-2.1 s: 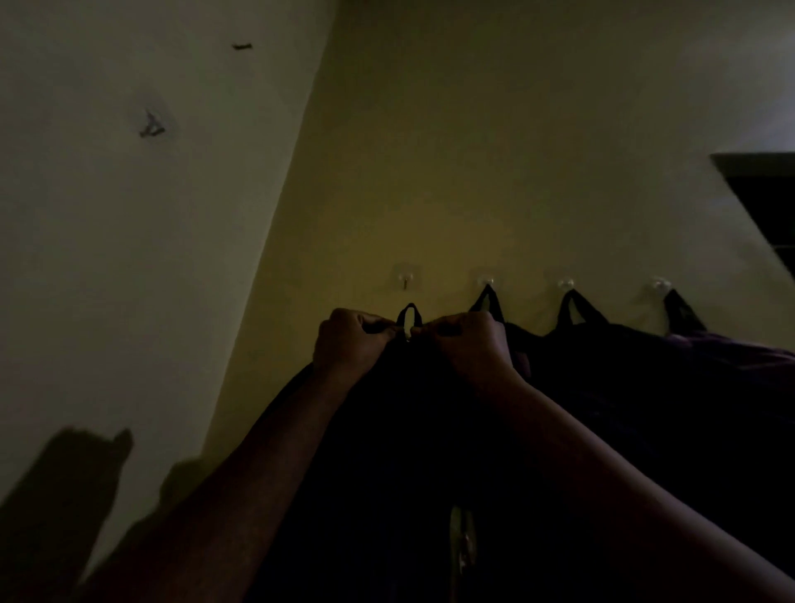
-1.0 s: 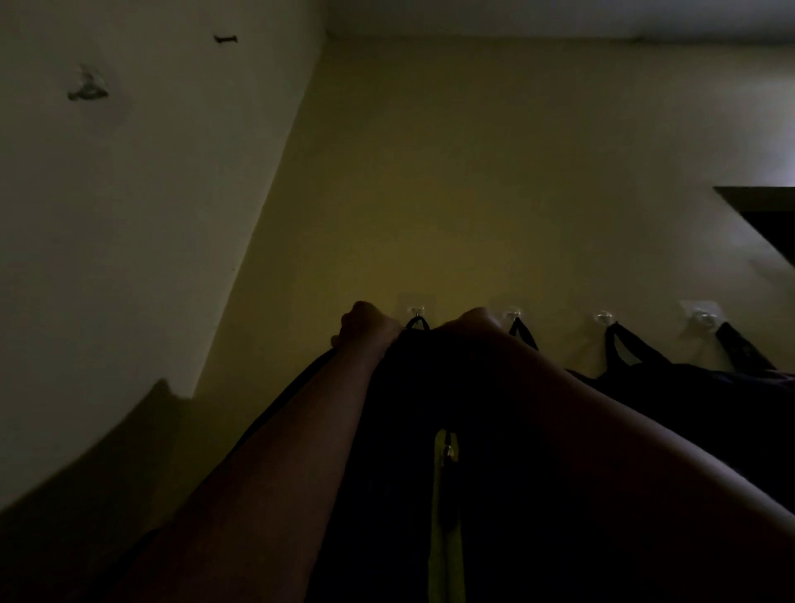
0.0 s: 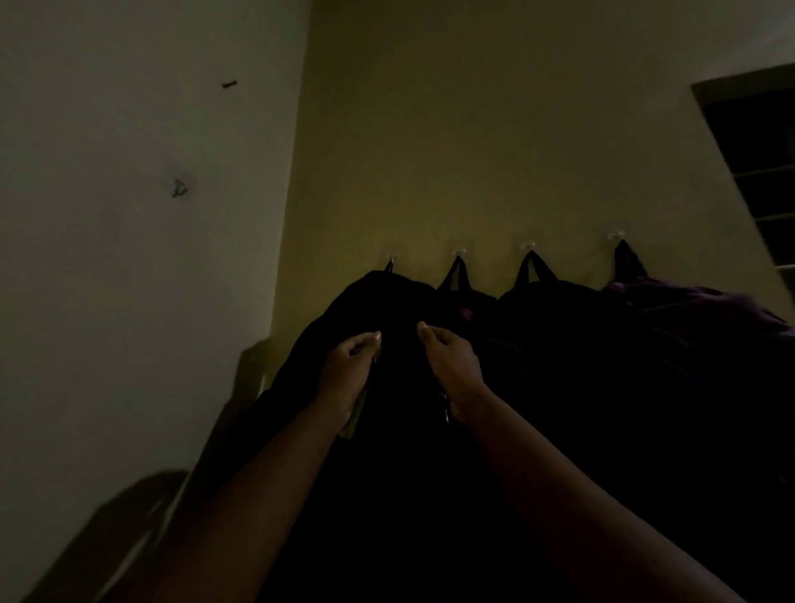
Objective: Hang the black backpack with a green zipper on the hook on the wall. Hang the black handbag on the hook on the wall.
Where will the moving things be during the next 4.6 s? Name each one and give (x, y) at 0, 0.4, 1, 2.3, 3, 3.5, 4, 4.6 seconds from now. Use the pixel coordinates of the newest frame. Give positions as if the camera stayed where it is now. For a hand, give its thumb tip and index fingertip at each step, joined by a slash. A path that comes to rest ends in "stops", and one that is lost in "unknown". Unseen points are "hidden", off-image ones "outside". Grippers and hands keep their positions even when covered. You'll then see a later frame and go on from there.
left hand: (377, 332)/(378, 333) (404, 511)/(408, 495) unknown
right hand: (420, 321)/(418, 326) (522, 536)/(499, 521) unknown

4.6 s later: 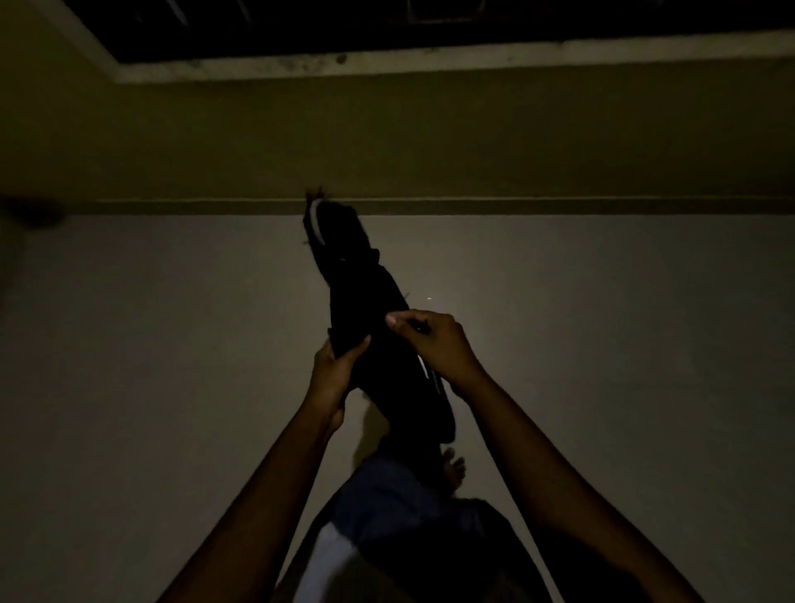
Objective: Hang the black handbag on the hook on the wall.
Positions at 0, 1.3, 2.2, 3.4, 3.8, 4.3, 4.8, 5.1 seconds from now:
black handbag with white lettering: (376, 329) (230, 311) (165, 226) (213, 207) (179, 216) outside outside outside
left hand: (372, 334)/(364, 320) (151, 222)/(170, 256) (70, 106)/(99, 107) (113, 102)/(150, 104) (45, 132)/(86, 135) outside outside outside
right hand: (386, 319)/(383, 316) (167, 292)/(180, 275) (123, 138)/(132, 162) (161, 123)/(156, 138) (61, 133)/(65, 154) outside outside outside

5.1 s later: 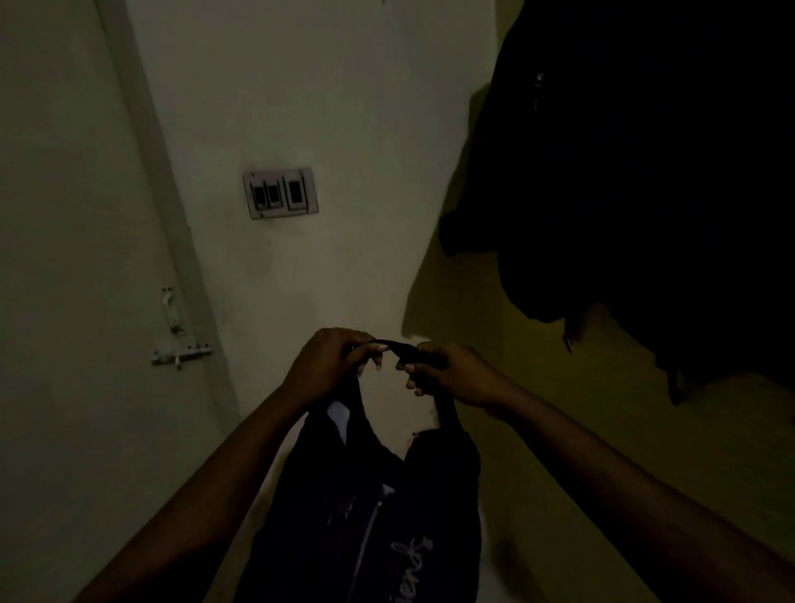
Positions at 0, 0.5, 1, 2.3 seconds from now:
black handbag with white lettering: (373, 522) (390, 289) (388, 186) (391, 106)
left hand: (387, 338)/(383, 358) (369, 182)/(368, 190) (370, 84)/(370, 96) (379, 14)/(372, 14)
right hand: (409, 357)/(401, 360) (392, 186)/(383, 195) (394, 86)/(387, 88) (390, 9)/(397, 6)

